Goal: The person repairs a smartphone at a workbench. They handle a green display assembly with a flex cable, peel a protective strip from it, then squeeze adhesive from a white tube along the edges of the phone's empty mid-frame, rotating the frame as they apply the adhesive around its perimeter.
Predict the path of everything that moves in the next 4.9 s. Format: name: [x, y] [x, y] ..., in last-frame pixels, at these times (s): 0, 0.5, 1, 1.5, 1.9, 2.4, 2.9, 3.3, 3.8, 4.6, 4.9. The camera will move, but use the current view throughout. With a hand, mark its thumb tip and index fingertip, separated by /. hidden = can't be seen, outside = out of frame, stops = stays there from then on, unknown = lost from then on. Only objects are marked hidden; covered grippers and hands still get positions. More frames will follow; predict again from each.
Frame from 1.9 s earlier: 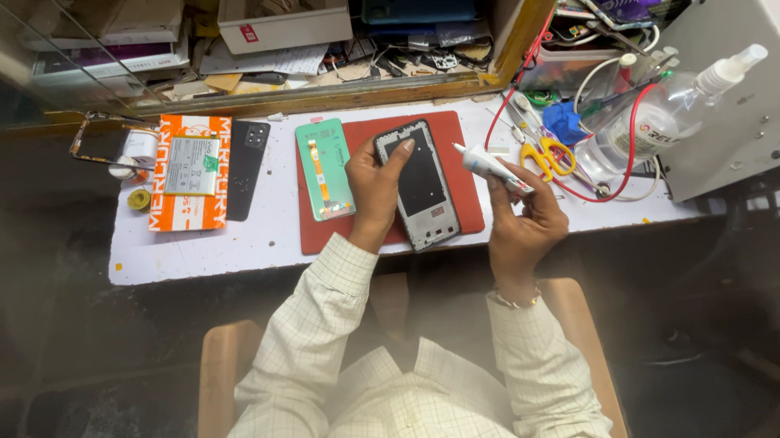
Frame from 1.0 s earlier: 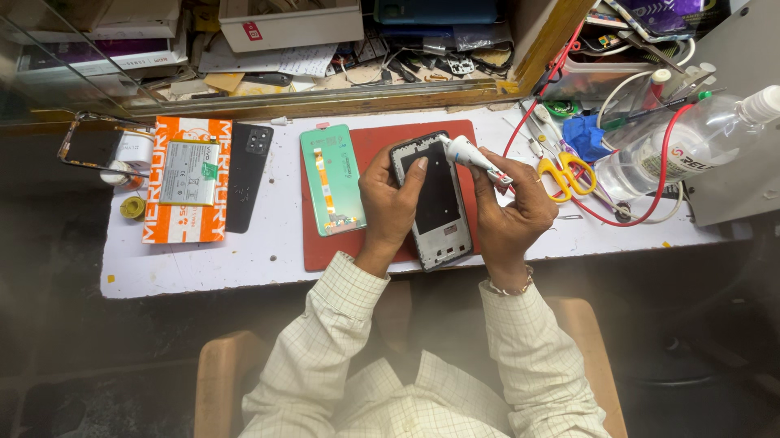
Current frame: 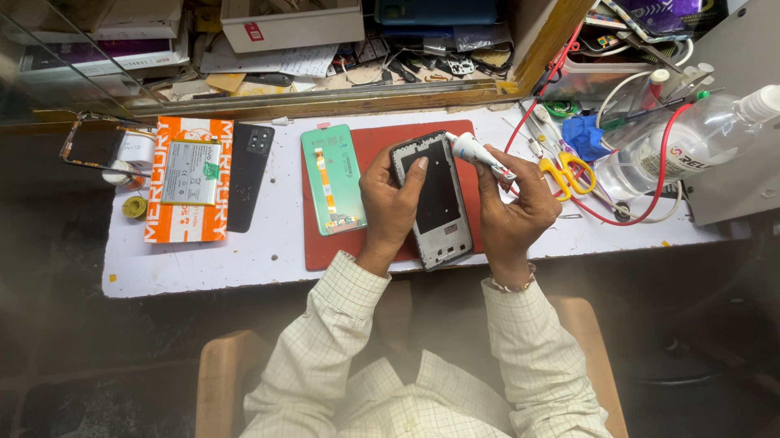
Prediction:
phone mid-frame, black and silver: [431, 201] [430, 200] [431, 199] [432, 200] [432, 200] [432, 201] [431, 200] [432, 200] [426, 186] [426, 203] [426, 203]
white adhesive tube: [481, 156] [481, 144] [468, 111] [492, 155] [475, 156] [479, 154] [485, 153] [476, 156] [501, 178] [407, 201] [405, 201]
left hand: [424, 160]/[420, 149] [424, 159]/[418, 148] [422, 160]/[419, 148] [422, 160]/[420, 150] [422, 160]/[419, 150] [422, 159]/[420, 150] [421, 161]/[419, 150] [422, 160]/[419, 149] [395, 175]/[379, 164] [390, 212]/[376, 207] [392, 212]/[377, 208]
right hand: [478, 162]/[494, 147] [485, 154]/[489, 139] [477, 118]/[482, 103] [490, 162]/[507, 149] [473, 161]/[488, 149] [475, 158]/[490, 146] [480, 156]/[495, 146] [472, 159]/[487, 147] [497, 186]/[520, 173] [410, 208]/[418, 196] [408, 208]/[416, 196]

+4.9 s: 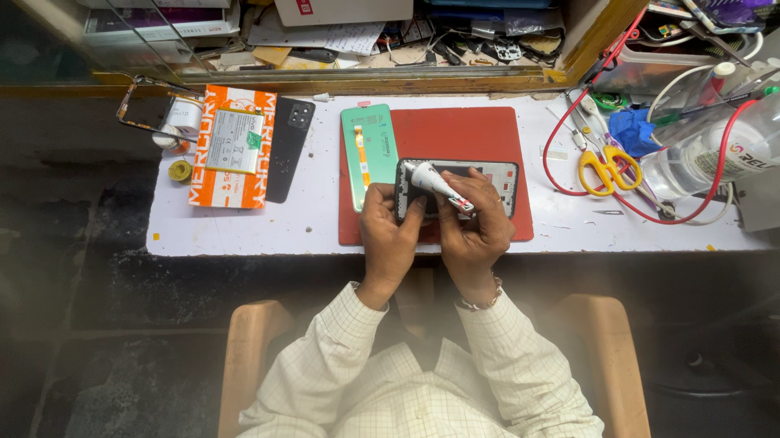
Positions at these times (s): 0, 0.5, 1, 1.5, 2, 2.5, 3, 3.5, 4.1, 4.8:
white adhesive tube: [439, 185] [440, 183] [440, 184] [442, 184] [444, 183] [449, 184] [452, 183] [457, 184] [466, 185] [473, 185]
right hand: [440, 193]/[451, 180] [442, 191]/[450, 178] [442, 190]/[451, 178] [445, 190]/[453, 178] [447, 190]/[455, 177] [450, 190]/[458, 178] [453, 189]/[464, 178] [459, 189]/[469, 178] [464, 189]/[475, 177] [473, 188]/[484, 177]

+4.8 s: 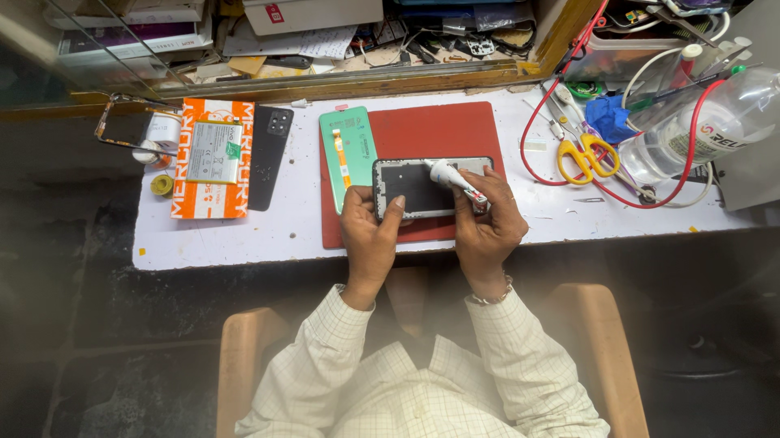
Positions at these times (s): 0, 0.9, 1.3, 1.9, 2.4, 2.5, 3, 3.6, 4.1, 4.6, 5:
white adhesive tube: [456, 181] [462, 180] [465, 180] [467, 180] [471, 181] [471, 181] [475, 180] [481, 182] [488, 181] stops
right hand: [456, 185]/[465, 173] [461, 187]/[471, 174] [464, 185]/[476, 174] [467, 186]/[478, 175] [470, 186]/[481, 175] [470, 186]/[481, 175] [473, 186]/[486, 175] [480, 185]/[491, 173] [484, 184]/[498, 172] stops

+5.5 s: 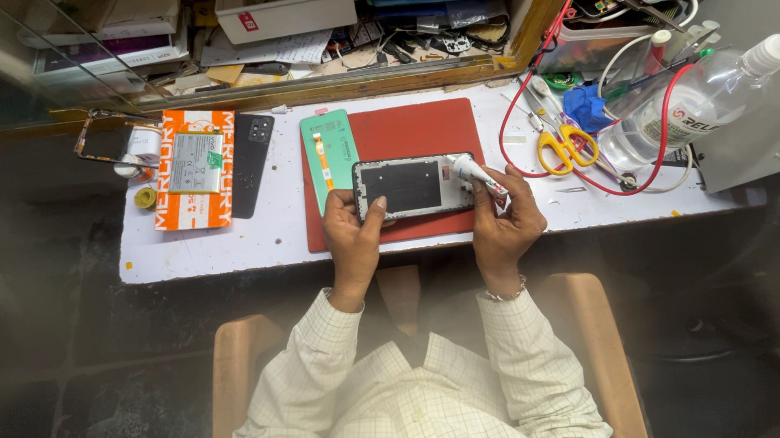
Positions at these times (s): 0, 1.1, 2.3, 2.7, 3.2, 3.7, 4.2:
white adhesive tube: [478, 175] [489, 175] [499, 173] [502, 173] [502, 175] [503, 178] [502, 181]
right hand: [476, 180]/[488, 169] [487, 179]/[499, 168] [497, 175]/[511, 165] [498, 174]/[511, 166] [501, 177]/[515, 166] [500, 181]/[516, 169] [501, 186]/[519, 175]

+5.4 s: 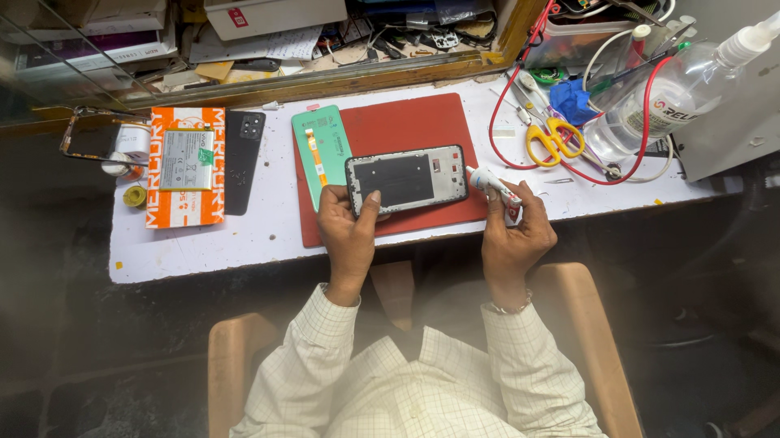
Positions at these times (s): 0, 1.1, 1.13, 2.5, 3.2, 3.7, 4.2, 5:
phone mid-frame, black and silver: hidden [406, 179] [406, 179] [415, 223] [415, 234] stops
white adhesive tube: [494, 186] [495, 198] [495, 198] [445, 205] [455, 187] [443, 187] stops
right hand: [492, 189]/[506, 180] [494, 198]/[506, 191] [495, 199]/[506, 192] [457, 209]/[457, 194] [457, 195]/[468, 181] [443, 195]/[454, 180] [447, 192]/[456, 179] [450, 192]/[458, 177]

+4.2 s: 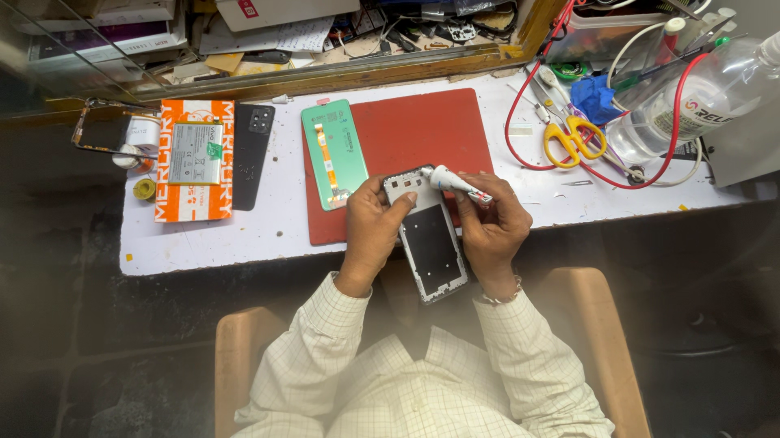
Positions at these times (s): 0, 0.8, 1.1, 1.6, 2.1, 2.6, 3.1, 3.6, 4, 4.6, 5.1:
phone mid-frame, black and silver: [425, 234] [425, 234] [425, 233] [426, 233] [425, 233] [426, 232] [426, 232] [427, 183] [420, 184] [426, 191] [428, 193]
white adhesive tube: [457, 184] [460, 184] [459, 184] [463, 183] [460, 183] [466, 182] [466, 182] [529, 188] [512, 194] [403, 195] [397, 193]
left hand: [412, 193]/[409, 182] [412, 193]/[409, 181] [412, 192]/[409, 182] [412, 192]/[409, 181] [412, 192]/[409, 181] [412, 192]/[409, 180] [411, 192]/[408, 180] [392, 181]/[369, 169] [389, 189]/[367, 170] [388, 196]/[380, 189] [388, 195]/[384, 190]
right hand: [459, 191]/[469, 177] [462, 190]/[472, 175] [459, 190]/[470, 177] [463, 189]/[473, 176] [462, 189]/[472, 175] [465, 188]/[478, 175] [465, 188]/[478, 175] [528, 197]/[543, 189] [515, 200]/[527, 192] [412, 202]/[415, 192] [406, 202]/[406, 191]

